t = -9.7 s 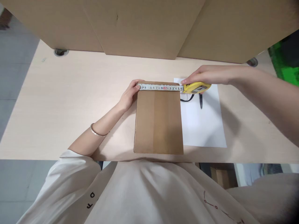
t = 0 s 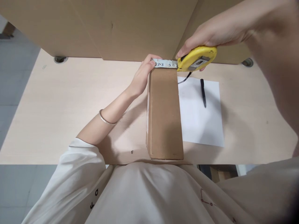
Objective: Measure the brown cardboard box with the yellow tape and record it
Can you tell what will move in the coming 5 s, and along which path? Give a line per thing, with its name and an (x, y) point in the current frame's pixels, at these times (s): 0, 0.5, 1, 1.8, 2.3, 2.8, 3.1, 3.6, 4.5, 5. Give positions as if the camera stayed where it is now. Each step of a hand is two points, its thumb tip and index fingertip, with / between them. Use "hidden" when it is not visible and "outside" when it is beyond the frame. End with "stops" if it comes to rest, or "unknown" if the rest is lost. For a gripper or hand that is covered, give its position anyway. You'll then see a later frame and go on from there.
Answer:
brown cardboard box: (165, 113) (165, 112) (144, 108) (146, 112) stops
yellow tape measure: hidden (198, 60) (187, 85) (175, 111) stops
black pen: (203, 93) (203, 93) (203, 93) (203, 93) (203, 93) (211, 78) (203, 89) (208, 94) stops
left hand: (160, 53)/(160, 61) (154, 53)/(155, 54) (139, 94)/(139, 91) (131, 113)/(132, 101) stops

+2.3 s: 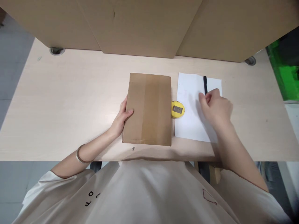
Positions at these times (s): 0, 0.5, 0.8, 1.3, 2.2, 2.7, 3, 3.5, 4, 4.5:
black pen: (206, 88) (217, 75) (209, 86) (213, 92) (212, 91) (213, 92) (212, 93) (215, 92) (213, 93) (212, 94)
right hand: (196, 95)/(201, 99) (203, 86)/(204, 94) (183, 96)/(190, 97) (183, 97)/(190, 97) (185, 97)/(192, 98) stops

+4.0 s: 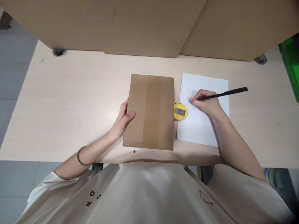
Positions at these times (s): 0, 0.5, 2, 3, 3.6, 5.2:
brown cardboard box: (150, 112) (150, 112) (150, 111) (146, 101) (159, 110) (161, 113)
yellow tape measure: (180, 112) (180, 112) (202, 99) (206, 81) (216, 131) hidden
black pen: (219, 95) (218, 96) (185, 86) stops
right hand: (189, 100)/(195, 101) (187, 100)/(195, 102) (193, 106)/(199, 96) (199, 78)/(190, 81) (208, 128)/(208, 120) unknown

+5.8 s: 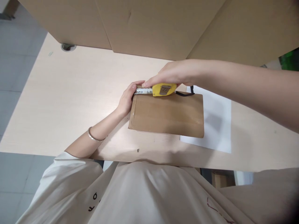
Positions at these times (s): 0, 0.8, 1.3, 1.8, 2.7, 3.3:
brown cardboard box: (167, 114) (168, 113) (167, 113) (167, 113) (167, 111) (174, 108)
yellow tape measure: (164, 89) (165, 90) (193, 94) (220, 97) hidden (234, 83)
left hand: (135, 83)/(144, 83) (137, 84)/(143, 80) (138, 85)/(144, 85) (138, 84)/(144, 85) (127, 107)/(136, 85) (138, 124)/(144, 92)

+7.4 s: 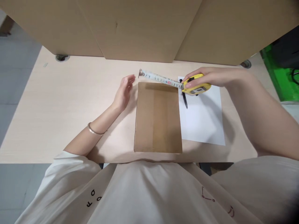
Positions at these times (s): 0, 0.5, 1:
yellow tape measure: (196, 85) (188, 117) hidden
left hand: (131, 77)/(136, 80) (131, 109)/(133, 106) (135, 102)/(138, 107)
right hand: (179, 86)/(187, 89) (180, 123)/(179, 117) unknown

